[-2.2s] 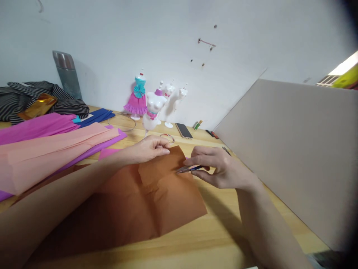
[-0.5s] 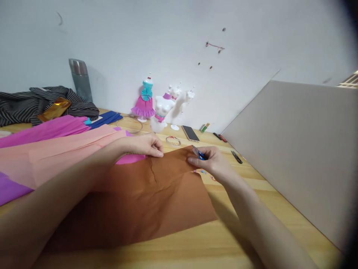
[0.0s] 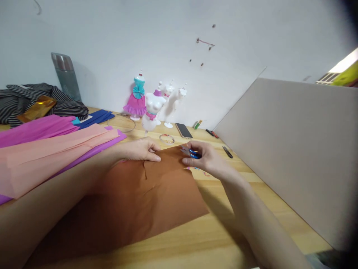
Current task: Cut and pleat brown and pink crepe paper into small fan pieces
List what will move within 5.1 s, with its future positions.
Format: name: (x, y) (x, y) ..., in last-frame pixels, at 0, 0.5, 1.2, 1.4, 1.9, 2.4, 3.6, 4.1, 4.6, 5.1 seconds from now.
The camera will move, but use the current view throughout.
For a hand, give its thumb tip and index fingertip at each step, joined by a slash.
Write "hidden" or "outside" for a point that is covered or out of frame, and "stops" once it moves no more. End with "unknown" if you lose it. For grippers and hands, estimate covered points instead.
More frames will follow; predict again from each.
blue-handled thread snips: (191, 154) (197, 172) (189, 168) (186, 169) (183, 169) (183, 169) hidden (176, 171) stops
right hand: (181, 161)/(187, 156) (197, 175)/(192, 177) (185, 170)/(191, 178) (184, 169)/(186, 177) (183, 168)/(194, 174) (183, 168)/(190, 174) unknown

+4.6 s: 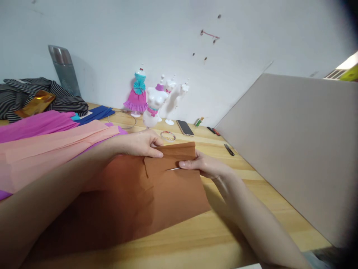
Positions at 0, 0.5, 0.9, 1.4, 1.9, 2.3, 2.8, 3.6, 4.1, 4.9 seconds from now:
blue-handled thread snips: (179, 168) (180, 168) (180, 167) (180, 169) (179, 170) (179, 168) (175, 169) (178, 166) (199, 163) (179, 165)
right hand: (180, 166)/(170, 156) (180, 167)/(169, 156) (181, 165)/(170, 156) (180, 167)/(168, 156) (180, 168)/(168, 156) (179, 167)/(168, 154) (176, 167)/(166, 157) (180, 165)/(169, 158) (208, 157)/(209, 167) (179, 164)/(191, 176)

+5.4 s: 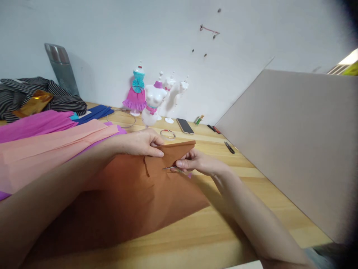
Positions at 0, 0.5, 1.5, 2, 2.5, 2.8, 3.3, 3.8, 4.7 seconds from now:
left hand: (162, 157)/(153, 156) (163, 156)/(151, 149) (164, 156)/(152, 154) (163, 156)/(152, 154) (163, 156)/(150, 149) (163, 156)/(152, 154) (162, 155)/(152, 153) (163, 155)/(152, 154) (163, 156)/(150, 150)
right hand: (177, 165)/(177, 172) (179, 167)/(180, 170) (175, 167)/(185, 171) (175, 167)/(184, 172) (175, 167)/(183, 171) (177, 165)/(183, 170) (176, 166)/(187, 171) (176, 167)/(180, 170) (174, 168)/(177, 171)

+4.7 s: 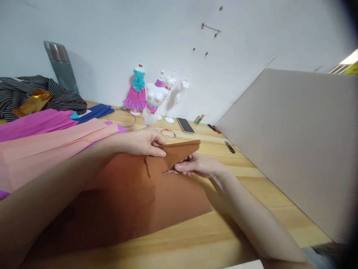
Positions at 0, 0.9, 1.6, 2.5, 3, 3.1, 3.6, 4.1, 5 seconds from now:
blue-handled thread snips: (176, 172) (171, 171) (171, 171) (173, 174) (170, 173) (169, 173) (167, 173) stops
right hand: (175, 168)/(177, 170) (170, 168)/(177, 171) (170, 168)/(177, 171) (174, 171)/(174, 172) (169, 169)/(176, 173) (168, 169)/(174, 174) (166, 169)/(174, 174) stops

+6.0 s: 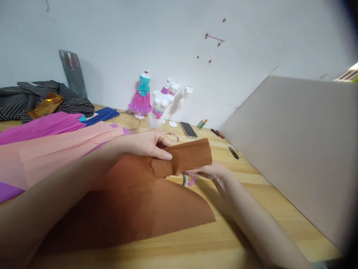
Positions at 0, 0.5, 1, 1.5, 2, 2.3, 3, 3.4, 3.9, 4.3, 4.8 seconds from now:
brown crepe paper sheet: (143, 201) (142, 202) (142, 202) (139, 202) (133, 200) (133, 200) (132, 202) (129, 202) (130, 206) (130, 207) (129, 204)
blue-handled thread snips: (186, 173) (194, 160) (202, 147) (199, 146) (194, 145) (191, 149) (189, 150) (188, 150) (187, 150) (166, 172) (170, 163)
left hand: (171, 161)/(163, 162) (172, 161)/(170, 162) (172, 165)/(166, 165) (152, 171)/(155, 170) (151, 167)/(156, 170) (148, 165)/(154, 169) (149, 173)/(149, 174) (153, 166)/(154, 163) (164, 158)/(159, 167) (151, 151)/(160, 169) (154, 162)/(154, 152)
right hand: (185, 174)/(178, 168) (199, 152)/(196, 151) (190, 153)/(194, 154) (190, 153)/(194, 155) (187, 153)/(191, 156) (183, 155)/(187, 157) (181, 157)/(187, 159) (180, 156)/(186, 159) (181, 158)/(184, 163) (165, 167)/(152, 172) (169, 157)/(159, 162)

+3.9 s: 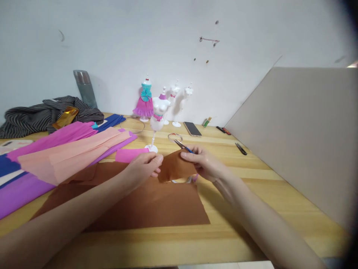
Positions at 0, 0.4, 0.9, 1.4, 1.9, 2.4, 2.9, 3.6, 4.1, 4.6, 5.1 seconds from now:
blue-handled thread snips: (186, 148) (168, 168) (171, 160) (174, 153) (178, 151) (184, 148) (194, 147) (196, 146) (195, 147) (202, 149) (174, 149)
left hand: (165, 156)/(163, 164) (154, 150)/(164, 166) (158, 160)/(158, 152) (149, 148)/(156, 139) (151, 142)/(158, 135) (167, 130)/(167, 141) (163, 153)/(163, 153) (169, 158)/(169, 158) (169, 157)/(173, 157) (161, 157)/(162, 158) (149, 163)/(150, 168)
right hand: (179, 155)/(184, 159) (166, 163)/(156, 169) (170, 155)/(162, 160) (175, 155)/(171, 155) (178, 153)/(174, 154) (169, 160)/(172, 145) (178, 150)/(190, 155) (180, 150)/(190, 155) (180, 150)/(187, 153) (190, 151)/(189, 150) (165, 154)/(161, 151)

